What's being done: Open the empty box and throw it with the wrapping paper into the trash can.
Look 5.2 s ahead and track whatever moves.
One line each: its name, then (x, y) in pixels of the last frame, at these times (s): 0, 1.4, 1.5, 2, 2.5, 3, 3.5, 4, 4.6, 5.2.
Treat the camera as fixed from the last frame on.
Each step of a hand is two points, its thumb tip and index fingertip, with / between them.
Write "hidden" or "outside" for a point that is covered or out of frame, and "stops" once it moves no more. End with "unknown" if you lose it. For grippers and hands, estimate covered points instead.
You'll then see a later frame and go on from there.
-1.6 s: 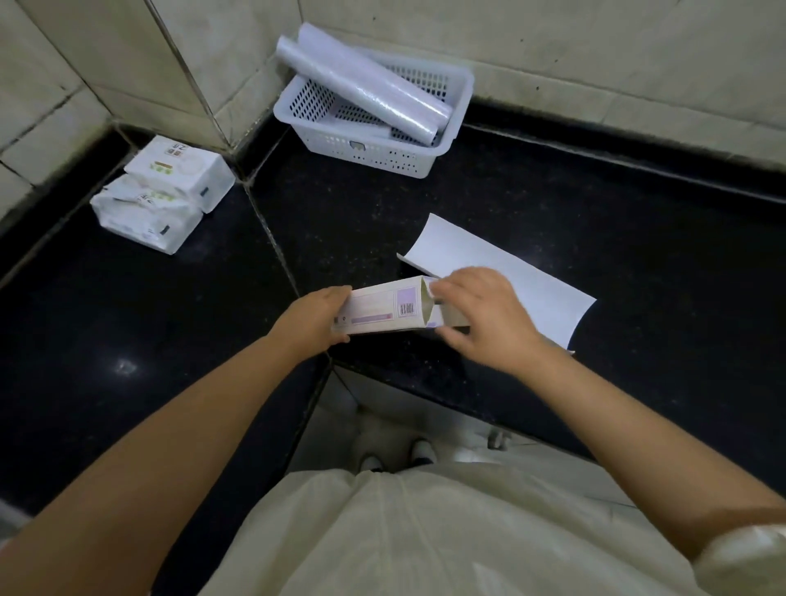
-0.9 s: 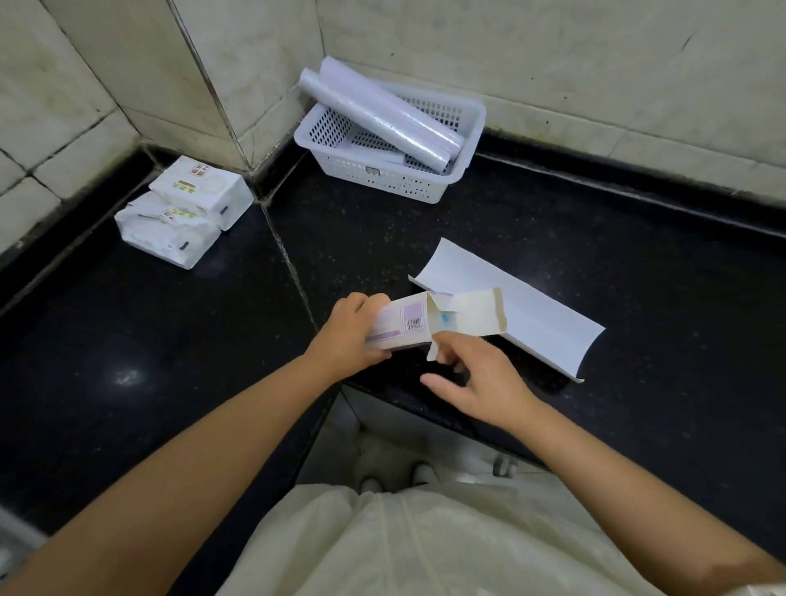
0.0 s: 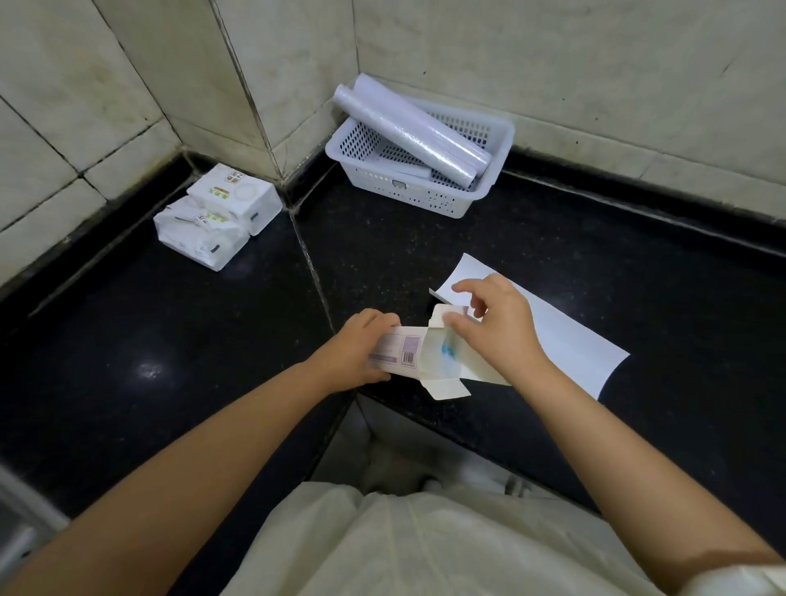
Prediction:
white and purple cardboard box: (405, 350) (401, 346) (399, 346) (397, 341) (394, 335) (407, 338) (417, 335) (458, 361) (458, 379) (458, 379)
bundle of clear zip bags: (447, 350) (444, 335) (444, 335) (438, 330) (432, 325) (450, 325) (491, 311) (669, 318) (510, 293) (426, 188)
left hand: (390, 374)/(399, 326) (396, 368)/(389, 312) (395, 368)/(389, 314) (395, 366)/(385, 317) (395, 363)/(381, 318) (401, 363)/(393, 315) (409, 355)/(400, 313) (453, 350)/(460, 316) (472, 315)/(477, 253) (397, 201)/(387, 183)
right hand: (445, 310)/(446, 290) (419, 339)/(437, 327) (419, 339)/(432, 329) (414, 323)/(422, 328) (424, 318)/(426, 304) (431, 330)/(449, 316) (513, 305)/(537, 317) (732, 328)/(747, 340) (550, 288)/(567, 296) (449, 188)/(447, 189)

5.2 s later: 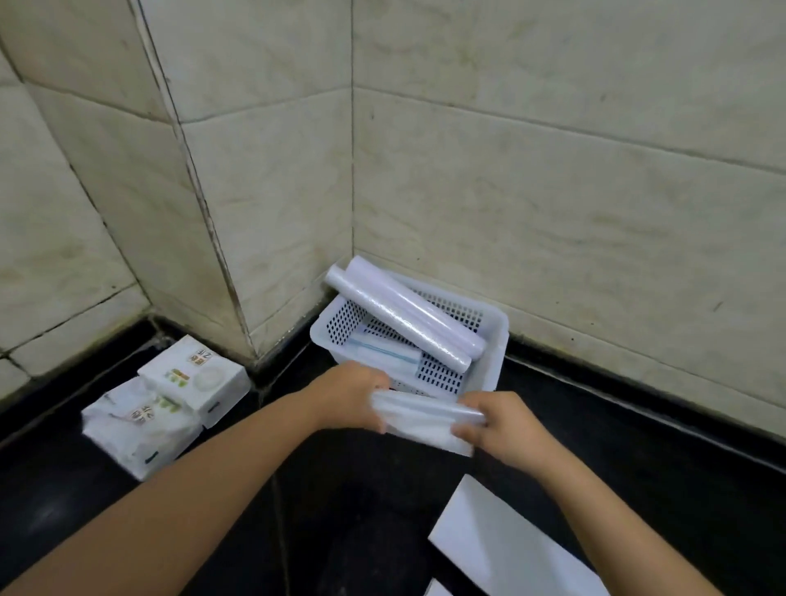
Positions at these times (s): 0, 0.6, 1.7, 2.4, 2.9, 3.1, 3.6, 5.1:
white and purple cardboard box: (437, 589) (437, 589) (437, 589) (437, 589) (437, 589) outside (533, 563) outside
printed wrapping paper with white back: (516, 547) (516, 547) (516, 547) (516, 547) (516, 547) (536, 561) (631, 593) outside
bundle of clear zip bags: (425, 420) (463, 361) (419, 351) hidden hidden hidden hidden hidden
bundle of clear zip bags: (384, 355) (391, 371) (390, 369) (395, 367) (381, 355) (381, 355) (381, 355) hidden
left hand: (389, 430)/(379, 414) (379, 361)/(392, 349) (372, 348)/(379, 343) (375, 355)/(373, 354) (456, 510)/(464, 493) outside outside outside
right hand: (453, 424)/(450, 423) (487, 368)/(487, 367) (434, 360)/(431, 365) (450, 358)/(451, 345) (544, 509)/(543, 508) outside outside unknown

